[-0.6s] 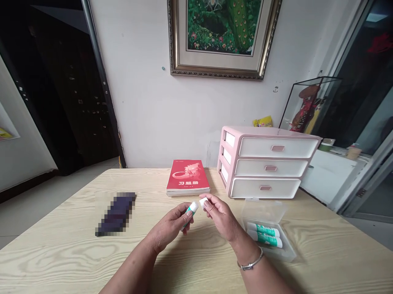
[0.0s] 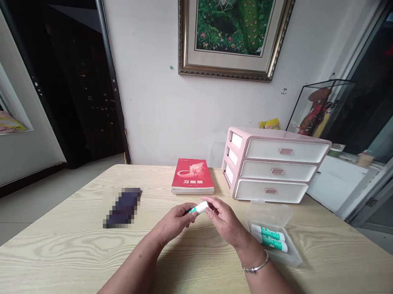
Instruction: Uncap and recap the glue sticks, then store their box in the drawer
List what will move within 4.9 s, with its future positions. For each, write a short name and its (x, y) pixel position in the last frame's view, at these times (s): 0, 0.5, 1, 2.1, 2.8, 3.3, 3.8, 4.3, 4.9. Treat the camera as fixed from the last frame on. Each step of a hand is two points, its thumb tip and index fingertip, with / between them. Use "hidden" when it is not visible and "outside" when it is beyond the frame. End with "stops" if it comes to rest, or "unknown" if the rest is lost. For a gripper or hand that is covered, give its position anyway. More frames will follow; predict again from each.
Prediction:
green and white glue stick: (196, 211) (196, 213) (197, 213) (196, 212) (179, 213) (188, 215) (240, 222) (265, 236) (269, 233)
white glue stick cap: (204, 205) (203, 209) (203, 210) (202, 208) (180, 204) (192, 206) (233, 216) (259, 235) hidden
clear plastic lidded box: (273, 241) (273, 241) (273, 241) (273, 241) (273, 241) (273, 241) (273, 241) (273, 241) (282, 251)
left hand: (199, 213)/(201, 214) (199, 214)/(200, 219) (200, 215)/(199, 222) (201, 214)/(201, 216) (182, 196)/(181, 213) (189, 199)/(194, 214) (195, 210)/(198, 207) (191, 210)/(189, 217) (183, 213)/(181, 222)
right hand: (207, 208)/(201, 198) (203, 209)/(201, 210) (205, 206)/(202, 207) (201, 205)/(201, 208) (209, 202)/(200, 206) (195, 216)/(194, 202) (236, 226)/(232, 213) (269, 247)/(262, 239) (293, 229)/(283, 209)

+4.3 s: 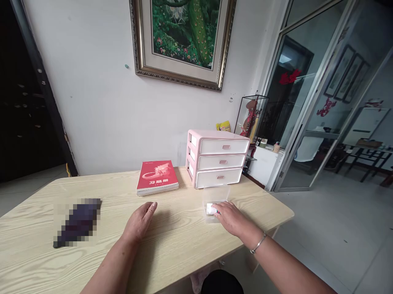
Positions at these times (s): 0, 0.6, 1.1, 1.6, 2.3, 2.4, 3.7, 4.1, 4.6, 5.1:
green and white glue stick: (218, 208) (218, 208) (218, 208) (218, 208) (218, 208) (218, 208) (218, 208) (219, 211) (205, 215) (198, 201)
green and white glue stick: (216, 208) (218, 206) (218, 206) (218, 206) (218, 206) (218, 206) (218, 206) (218, 206) (203, 210) (195, 196)
green and white glue stick: (219, 214) (219, 214) (219, 214) (219, 214) (219, 214) (219, 214) (219, 214) (220, 217) (207, 221) (200, 206)
clear plastic lidded box: (216, 212) (221, 212) (219, 212) (220, 210) (220, 210) (220, 209) (221, 212) (221, 211) (207, 214) (199, 200)
left hand: (156, 203)/(156, 211) (150, 208)/(149, 217) (153, 209)/(150, 219) (208, 224)/(212, 209) (210, 219)/(215, 211) (210, 219)/(215, 211) (213, 222)/(216, 210) (214, 224)/(216, 200) (199, 230)/(202, 206) (193, 212)/(192, 191)
right hand: (216, 213)/(212, 210) (227, 196)/(222, 186) (228, 213)/(223, 201) (231, 218)/(223, 211) (230, 218)/(222, 212) (231, 219)/(222, 211) (231, 218)/(223, 212) (231, 191)/(228, 191) (219, 175)/(217, 176) (223, 178)/(221, 182)

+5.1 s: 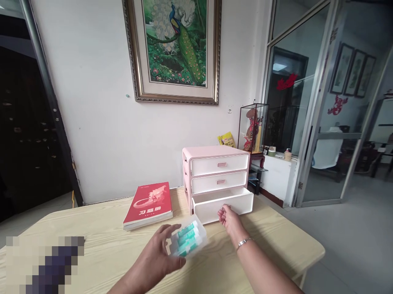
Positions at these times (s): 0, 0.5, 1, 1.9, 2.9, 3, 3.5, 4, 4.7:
clear plastic lidded box: (189, 239) (216, 199) (222, 211) hidden hidden hidden hidden hidden hidden
white drawer with pink handle: (225, 207) (236, 226) (237, 224) (224, 208) (219, 200) stops
left hand: (179, 259)/(181, 226) (214, 211)/(208, 191) (219, 220)/(218, 205) (151, 252)/(153, 249) (147, 242)/(150, 239) (139, 236)/(143, 216) (89, 257)/(89, 202) (95, 250)/(93, 206) (105, 243)/(113, 208)
right hand: (222, 202)/(221, 207) (235, 219)/(235, 224) (237, 220)/(235, 224) (221, 200)/(222, 207) (203, 211)/(204, 211) (184, 221)/(186, 209) (154, 229)/(158, 187) (156, 221)/(164, 190) (159, 219)/(159, 196)

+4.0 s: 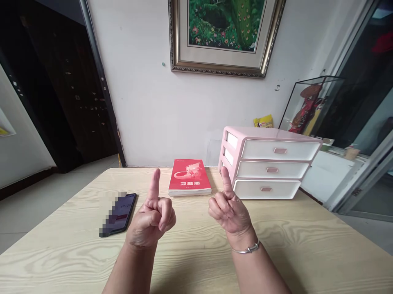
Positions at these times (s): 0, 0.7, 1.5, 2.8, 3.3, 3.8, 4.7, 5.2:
green and white glue stick: hidden hidden hidden hidden hidden hidden (252, 248) (242, 251)
green and white glue stick: hidden hidden hidden hidden hidden hidden (262, 262) (249, 266)
clear plastic lidded box: hidden hidden hidden (269, 201) (271, 201) (272, 198) (248, 243) (241, 247)
white drawer with pink handle: (266, 189) (266, 189) (266, 190) (291, 219) (294, 219) (294, 218) (279, 199) (277, 199)
left hand: (167, 213)/(157, 171) (169, 207)/(171, 176) (199, 219)/(203, 222) (231, 203)/(231, 206) (264, 206)/(266, 194) (264, 207)/(265, 188) (239, 263)/(246, 227) (233, 267)/(236, 232)
right hand: (224, 201)/(221, 168) (221, 198)/(215, 174) (266, 189)/(264, 193) (286, 213)/(282, 219) (291, 213)/(283, 220) (291, 213)/(282, 219) (266, 199)/(264, 201) (270, 214)/(272, 205)

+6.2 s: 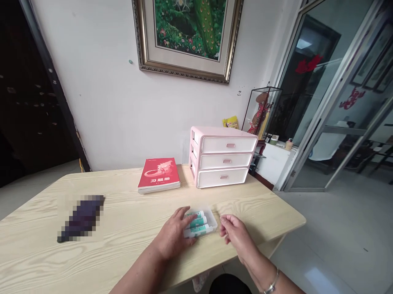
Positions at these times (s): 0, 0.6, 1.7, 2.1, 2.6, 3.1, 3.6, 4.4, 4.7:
green and white glue stick: (196, 223) (196, 223) (196, 223) (196, 223) (196, 223) (196, 223) (196, 223) (198, 233) (197, 234)
green and white glue stick: (195, 216) (195, 216) (195, 216) (195, 216) (195, 216) (195, 216) (199, 219) (199, 224) (198, 224)
clear plastic lidded box: (200, 222) (201, 222) (202, 224) (201, 224) (201, 230) (201, 229) (201, 230) (202, 235) (202, 237)
left hand: (191, 240)/(198, 216) (196, 239)/(199, 219) (188, 241)/(199, 216) (195, 239)/(198, 217) (193, 217)/(193, 208) (190, 202)/(192, 202) (190, 204)/(191, 202) (192, 205)/(193, 206) (192, 206)/(194, 206)
right hand: (219, 216)/(219, 219) (208, 223)/(208, 230) (196, 231)/(194, 237) (201, 230)/(198, 240) (214, 235)/(207, 234) (210, 229)/(203, 220) (209, 225)/(201, 215) (204, 231)/(202, 225) (205, 236)/(202, 229)

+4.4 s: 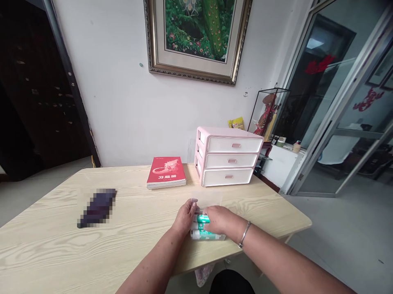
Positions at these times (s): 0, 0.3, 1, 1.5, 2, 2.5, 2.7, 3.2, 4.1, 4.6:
green and white glue stick: (204, 226) (203, 227) (198, 214) (177, 206) (166, 202) (166, 202) (164, 202) stops
green and white glue stick: (204, 219) (204, 219) (204, 203) (160, 200) (169, 199) (169, 203) (168, 203) (163, 204) stops
green and white glue stick: (206, 234) (206, 234) (206, 234) (206, 234) (206, 234) (204, 232) (202, 222) (166, 217) (169, 208) (168, 210)
clear plastic lidded box: (208, 228) (208, 229) (206, 227) (206, 227) (206, 227) (206, 227) (206, 227) (206, 227) (223, 205) (226, 207)
left hand: (198, 201)/(199, 203) (198, 202)/(200, 203) (176, 203)/(178, 202) (166, 202)/(160, 191) (169, 204)/(169, 194) (170, 207)/(169, 194) (168, 209)/(168, 196) (161, 208)/(164, 198) (167, 213)/(168, 199) (163, 209)/(164, 196)
right hand: (210, 226)/(207, 221) (210, 230)/(207, 225) (201, 210)/(199, 206) (193, 225)/(187, 215) (206, 242)/(202, 237) (201, 242)/(204, 231) (201, 226)/(200, 224) (170, 219)/(169, 219) (221, 213)/(217, 211) (175, 196)/(170, 191)

